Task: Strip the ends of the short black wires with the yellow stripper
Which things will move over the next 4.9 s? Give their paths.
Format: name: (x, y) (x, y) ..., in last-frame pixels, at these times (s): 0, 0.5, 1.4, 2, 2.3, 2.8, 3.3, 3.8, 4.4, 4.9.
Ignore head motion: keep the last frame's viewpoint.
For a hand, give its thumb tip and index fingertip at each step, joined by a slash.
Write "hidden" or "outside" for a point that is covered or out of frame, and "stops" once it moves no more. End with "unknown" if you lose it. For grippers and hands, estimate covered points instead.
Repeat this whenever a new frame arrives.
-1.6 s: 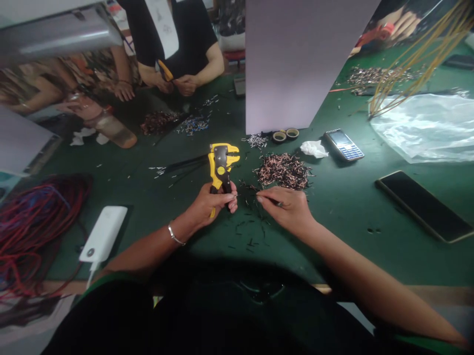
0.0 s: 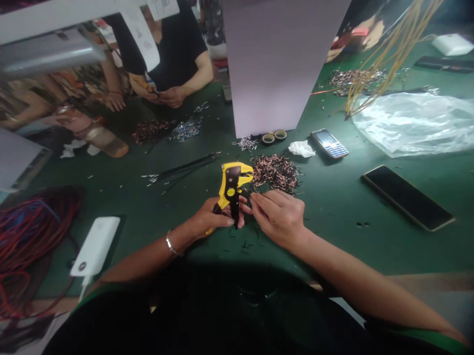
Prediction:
short black wire: hidden hidden (248, 196) (255, 182) stops
left hand: (235, 224)/(245, 204) (241, 221)/(241, 212) (238, 214)/(234, 209) (233, 227)/(242, 216) (234, 227)/(239, 219) (236, 225)/(235, 220) (235, 222)/(230, 221) (235, 221)/(240, 213) (232, 227)/(243, 215) (232, 228)/(241, 217)
right hand: (254, 201)/(247, 202) (249, 204)/(246, 206) (254, 199)/(245, 198) (259, 188)/(254, 188) (259, 189)/(254, 187) (260, 188)/(255, 186) (259, 189)/(255, 188) (260, 188)/(256, 188) (262, 188)/(258, 188) (264, 188)/(260, 188)

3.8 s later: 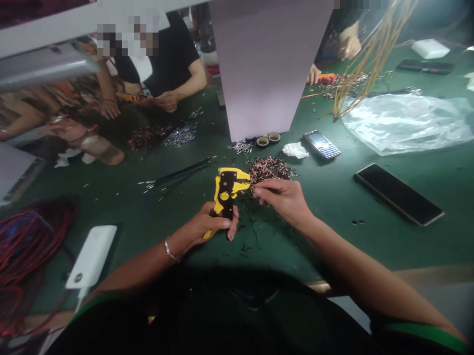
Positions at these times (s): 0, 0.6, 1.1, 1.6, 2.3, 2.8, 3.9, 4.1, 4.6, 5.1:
left hand: (234, 225)/(238, 217) (231, 231)/(242, 219) (231, 231)/(239, 220) (232, 231)/(239, 221) (237, 234)/(235, 227) (234, 231)/(235, 222) (229, 234)/(239, 222) (230, 236)/(240, 224) (234, 233)/(235, 225) (236, 230)/(230, 227)

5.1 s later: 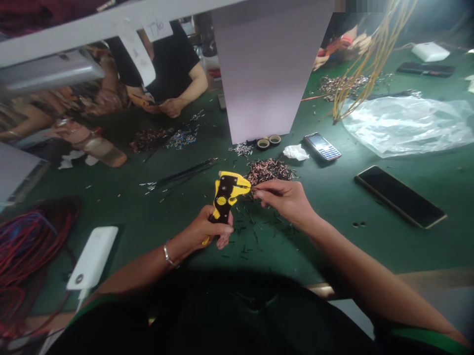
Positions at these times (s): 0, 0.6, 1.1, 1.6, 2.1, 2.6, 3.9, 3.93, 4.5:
yellow and black wire stripper: (221, 202) (223, 198) (210, 187) (213, 189) (217, 191) (220, 194) (230, 204) (230, 204) (223, 199)
short black wire: hidden hidden hidden hidden (250, 198) (251, 194) (244, 206) (244, 206) (250, 187)
left hand: (235, 231)/(230, 228) (232, 229)/(234, 220) (225, 211)/(226, 202) (229, 215)/(227, 206) (227, 217)/(231, 205) (228, 225)/(237, 208) (241, 226)/(232, 224) (241, 226)/(231, 224) (229, 229)/(235, 220)
right hand: (258, 194)/(252, 192) (259, 192)/(255, 191) (247, 211)/(243, 214) (246, 217)/(242, 220) (255, 201)/(253, 202) (255, 198)/(252, 199) (250, 208)/(244, 218) (250, 208)/(243, 217) (255, 193)/(252, 195)

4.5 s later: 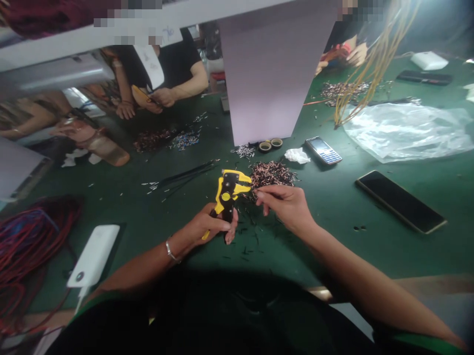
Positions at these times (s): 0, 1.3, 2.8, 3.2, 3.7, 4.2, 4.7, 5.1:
left hand: (231, 229)/(237, 221) (232, 236)/(240, 226) (237, 234)/(235, 230) (238, 231)/(230, 230) (237, 223)/(230, 223) (241, 227)/(231, 228) (236, 228)/(232, 229) (239, 232)/(237, 224)
right hand: (258, 194)/(254, 197) (263, 197)/(254, 195) (261, 198)/(255, 199) (261, 198)/(257, 199) (248, 204)/(249, 199) (209, 220)/(219, 220) (215, 211)/(219, 219) (217, 210)/(225, 220)

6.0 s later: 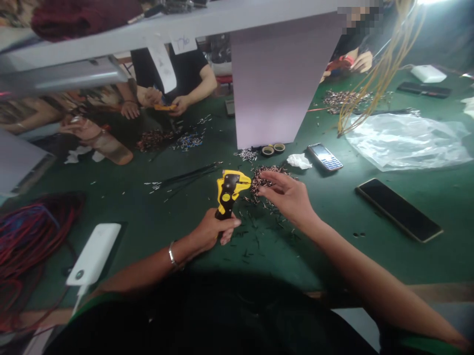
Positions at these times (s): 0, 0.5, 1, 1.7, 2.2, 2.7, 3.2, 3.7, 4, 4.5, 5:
yellow and black wire stripper: (226, 198) (225, 202) (228, 205) (229, 208) (229, 207) (232, 208) (231, 211) (233, 208) (236, 210) (234, 209) (231, 207)
short black wire: hidden (256, 189) (258, 191) (259, 193) (256, 193) (259, 194) (259, 196) stops
left hand: (241, 221)/(232, 225) (243, 228)/(231, 229) (245, 230)/(235, 231) (245, 232)/(234, 232) (246, 236)/(239, 234) (247, 237)/(240, 235) (245, 239)/(234, 237) (246, 239)/(238, 237) (245, 242)/(242, 237) (244, 244)/(245, 238) (246, 239)/(236, 239)
right hand: (259, 189)/(258, 176) (261, 193)/(260, 191) (261, 193)/(261, 194) (262, 196)/(262, 197) (263, 198)/(262, 197) stops

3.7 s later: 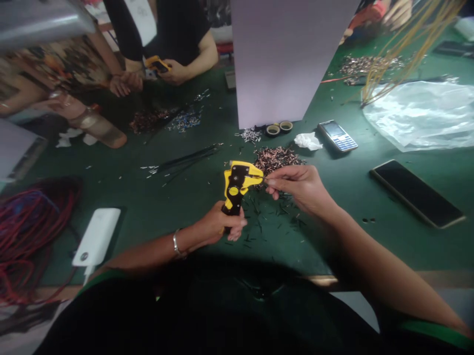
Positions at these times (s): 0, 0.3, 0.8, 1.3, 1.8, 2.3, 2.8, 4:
left hand: (247, 224)/(238, 222) (246, 228)/(243, 223) (244, 230)/(246, 224) (247, 224)/(236, 224) (247, 221)/(234, 223) (240, 231)/(248, 223) (236, 230)/(250, 221) (240, 228)/(246, 221)

